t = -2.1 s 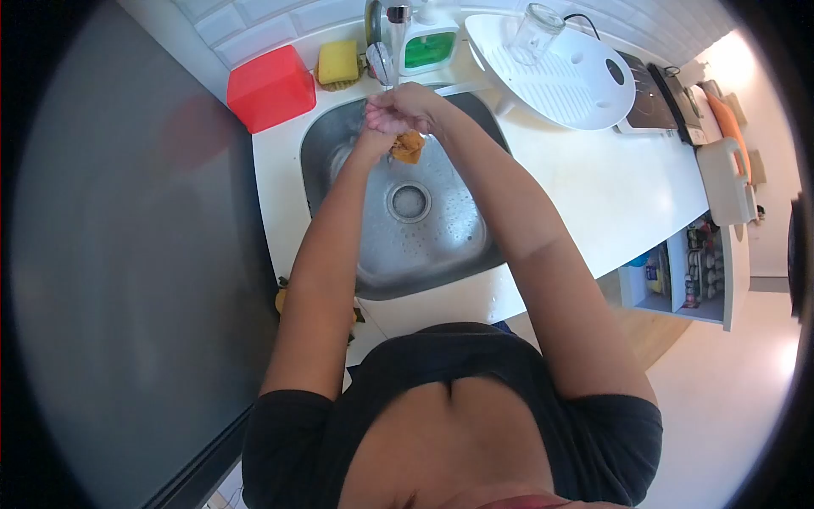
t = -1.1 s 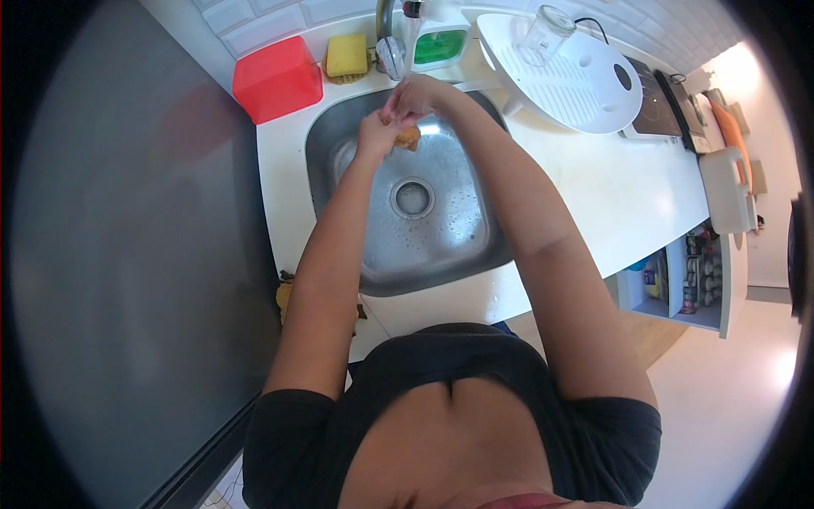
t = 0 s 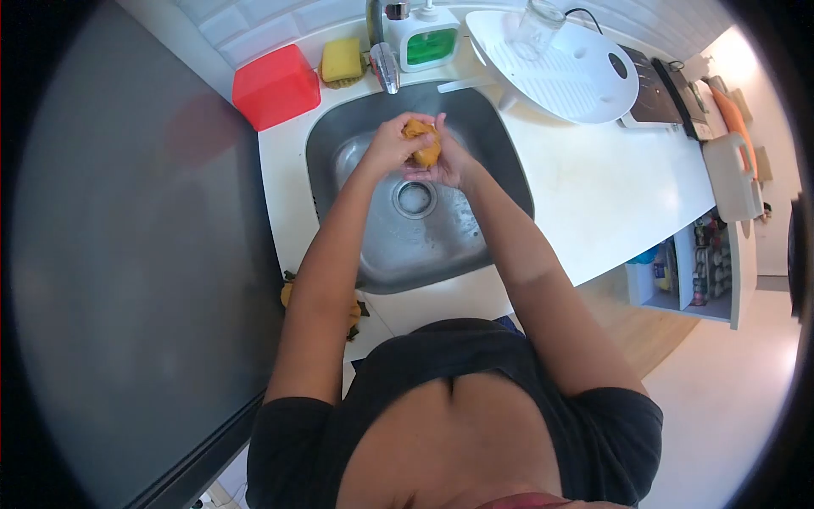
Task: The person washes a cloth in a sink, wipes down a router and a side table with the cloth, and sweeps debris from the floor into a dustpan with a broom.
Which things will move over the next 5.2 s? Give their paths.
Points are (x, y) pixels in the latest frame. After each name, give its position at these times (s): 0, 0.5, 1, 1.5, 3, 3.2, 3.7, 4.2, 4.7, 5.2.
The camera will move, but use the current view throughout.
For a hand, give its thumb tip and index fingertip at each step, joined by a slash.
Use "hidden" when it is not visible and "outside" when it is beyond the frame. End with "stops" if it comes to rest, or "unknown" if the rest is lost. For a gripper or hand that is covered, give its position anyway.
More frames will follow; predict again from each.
orange and patterned cloth: (424, 143) (431, 165) (443, 174) hidden (424, 224) (391, 240) (675, 357) (696, 378) (712, 383) (732, 355)
left hand: (430, 136)/(427, 124) (448, 137)/(453, 139) (471, 148)/(475, 153) (455, 135)/(454, 155) (416, 183)/(422, 193) (384, 194)/(383, 188) (678, 380)/(678, 373) (696, 379)/(690, 373) (717, 383)/(712, 386) (728, 345)/(725, 347)
right hand: (446, 113)/(402, 138) (423, 166)/(406, 151) (421, 192)/(417, 183) (406, 197)/(406, 197) (474, 224)/(473, 203) (472, 250)/(469, 221) (677, 355)/(672, 342) (695, 387)/(695, 382) (713, 391)/(708, 389) (742, 360)/(739, 357)

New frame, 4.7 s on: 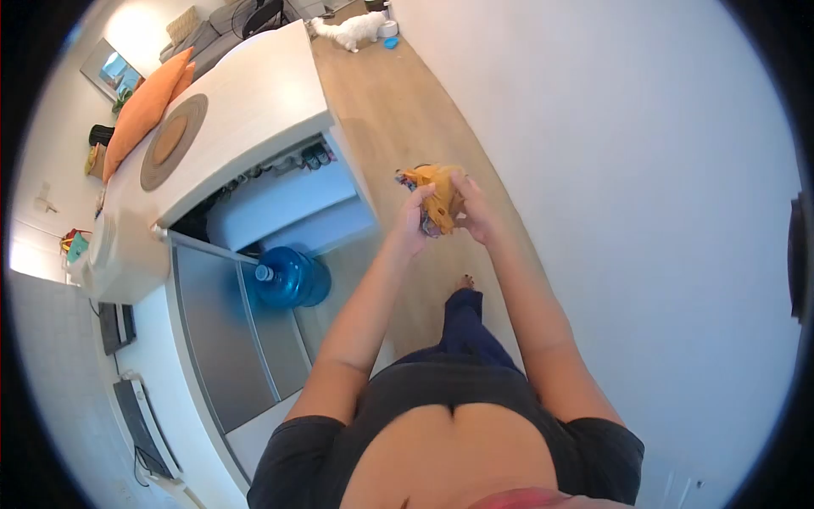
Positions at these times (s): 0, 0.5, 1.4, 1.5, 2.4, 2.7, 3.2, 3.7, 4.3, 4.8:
orange and patterned cloth: (435, 196) (407, 58) outside outside outside outside outside outside outside outside
left hand: (429, 188)/(445, 190) (387, 76)/(394, 80) outside outside outside outside outside outside outside outside
right hand: (456, 184)/(456, 188) (409, 30)/(408, 37) outside outside outside outside outside outside outside outside

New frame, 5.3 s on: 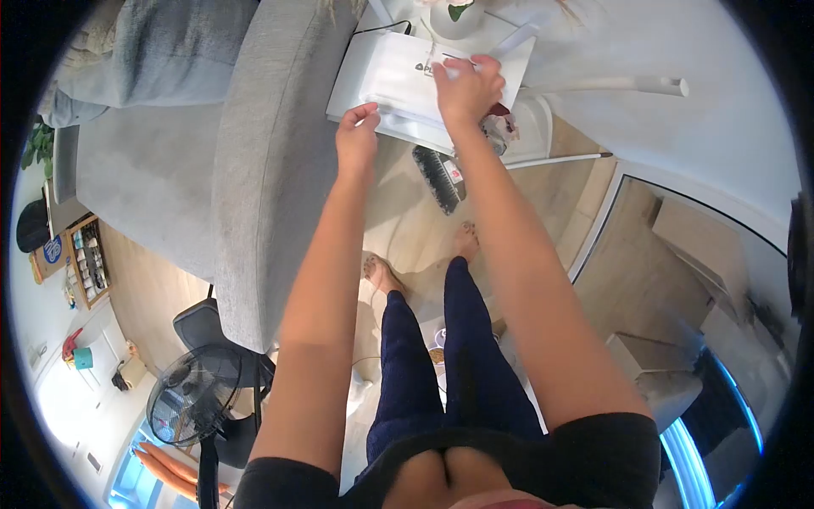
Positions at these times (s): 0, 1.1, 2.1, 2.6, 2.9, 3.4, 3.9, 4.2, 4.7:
orange and patterned cloth: (499, 129) (499, 129) (492, 134) (393, 91) (520, 148) (501, 115) (404, 56) (509, 104) (461, 64)
white PLDT router: (413, 79) (413, 79) (426, 83) (429, 83) (427, 84) (427, 85) (435, 87) (428, 85) (422, 82)
left hand: (376, 113)/(375, 107) (450, 133)/(448, 127) (360, 89)/(362, 89) (367, 98)/(364, 92) stops
right hand: (440, 68)/(450, 67) (565, 141)/(571, 144) (495, 139)/(517, 124) (372, 108)/(374, 87) (520, 150)/(536, 144) (491, 115)/(491, 104) (382, 72)/(386, 58) (498, 105)/(507, 89) (451, 69)/(455, 51)

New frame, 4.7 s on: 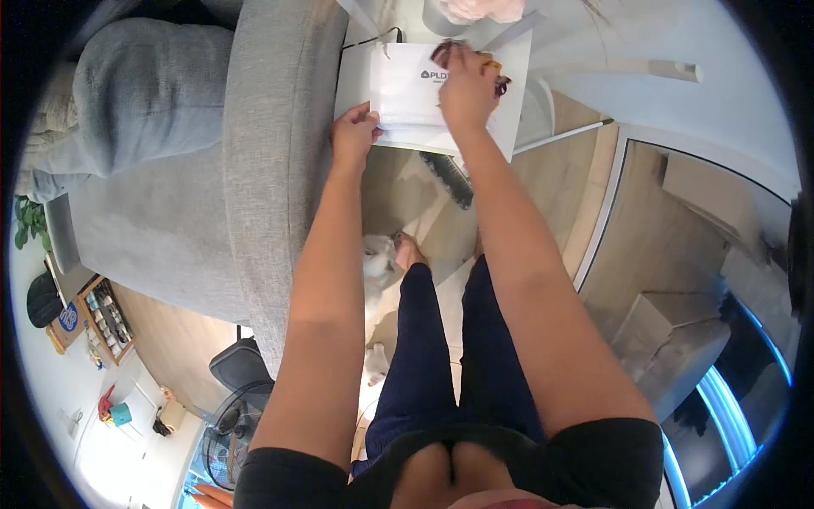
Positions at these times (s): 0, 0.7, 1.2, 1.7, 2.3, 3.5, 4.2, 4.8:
orange and patterned cloth: (473, 66) (408, 56) (496, 81) (406, 100) (525, 129) (426, 124) (478, 130) (472, 131)
left hand: (377, 113)/(372, 106) (378, 113)/(374, 104) (378, 113)/(371, 107) (365, 102)/(368, 100) (380, 91)/(367, 84) (387, 94)/(370, 72) stops
right hand: (459, 71)/(459, 51) (395, 69)/(381, 48) (493, 84)/(500, 67) (390, 127)/(375, 109) (522, 154)/(513, 128) (412, 151)/(394, 139) (474, 153)/(456, 133) (482, 150)/(462, 130)

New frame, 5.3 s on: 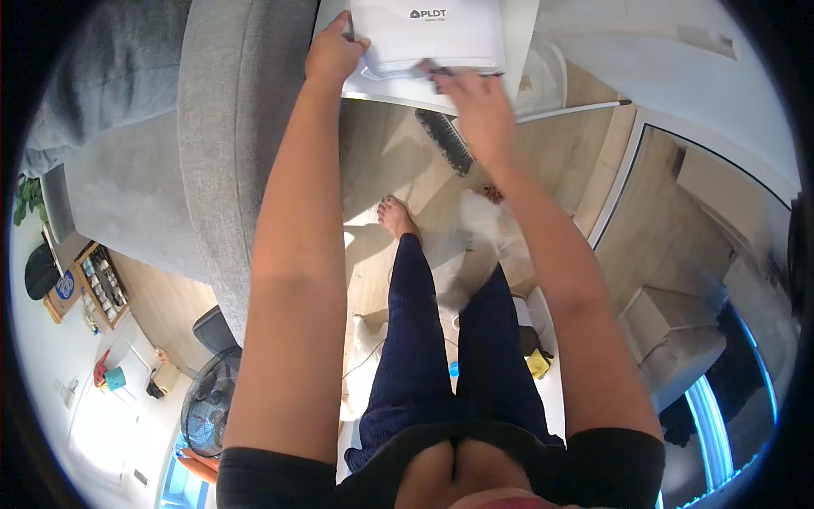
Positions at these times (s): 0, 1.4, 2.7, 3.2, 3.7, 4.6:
orange and patterned cloth: (455, 76) (505, 71) (510, 61) (431, 81) (407, 83) (446, 72)
right hand: (464, 102)/(443, 78) (495, 93)/(500, 66) (512, 86)/(499, 63) (410, 100)/(403, 85) (391, 104)/(386, 80) (458, 103)/(443, 77)

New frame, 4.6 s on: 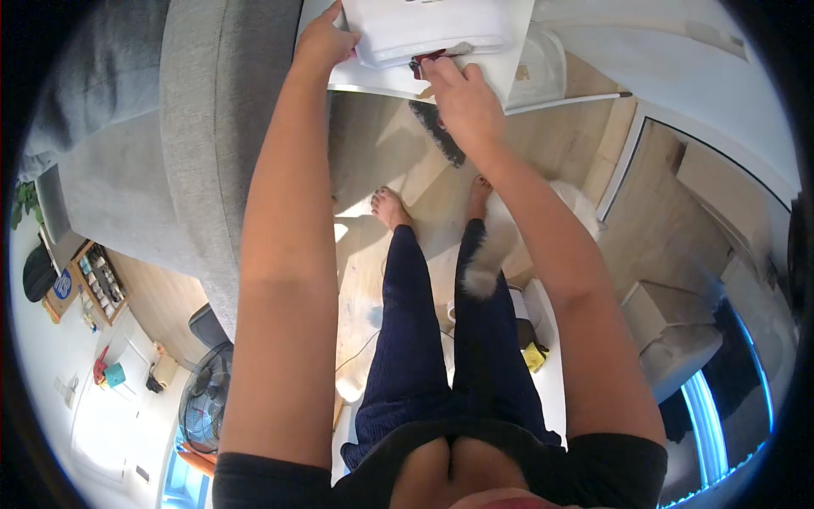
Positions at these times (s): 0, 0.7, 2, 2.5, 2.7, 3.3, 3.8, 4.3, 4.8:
orange and patterned cloth: (436, 62) (517, 48) (500, 87) (503, 78) (492, 83) (524, 62) (522, 51) (511, 42) (472, 42)
left hand: (356, 38)/(339, 3) (352, 39)/(338, 5) (366, 39)/(355, 35) (371, 40)/(357, 34) stops
right hand: (448, 95)/(433, 67) (512, 75)/(511, 63) (499, 53)/(505, 55) (510, 41)/(512, 43) (499, 46)/(502, 48) (523, 32)/(528, 34) (526, 29)/(531, 26) (508, 39)/(514, 35) (456, 64)/(456, 55)

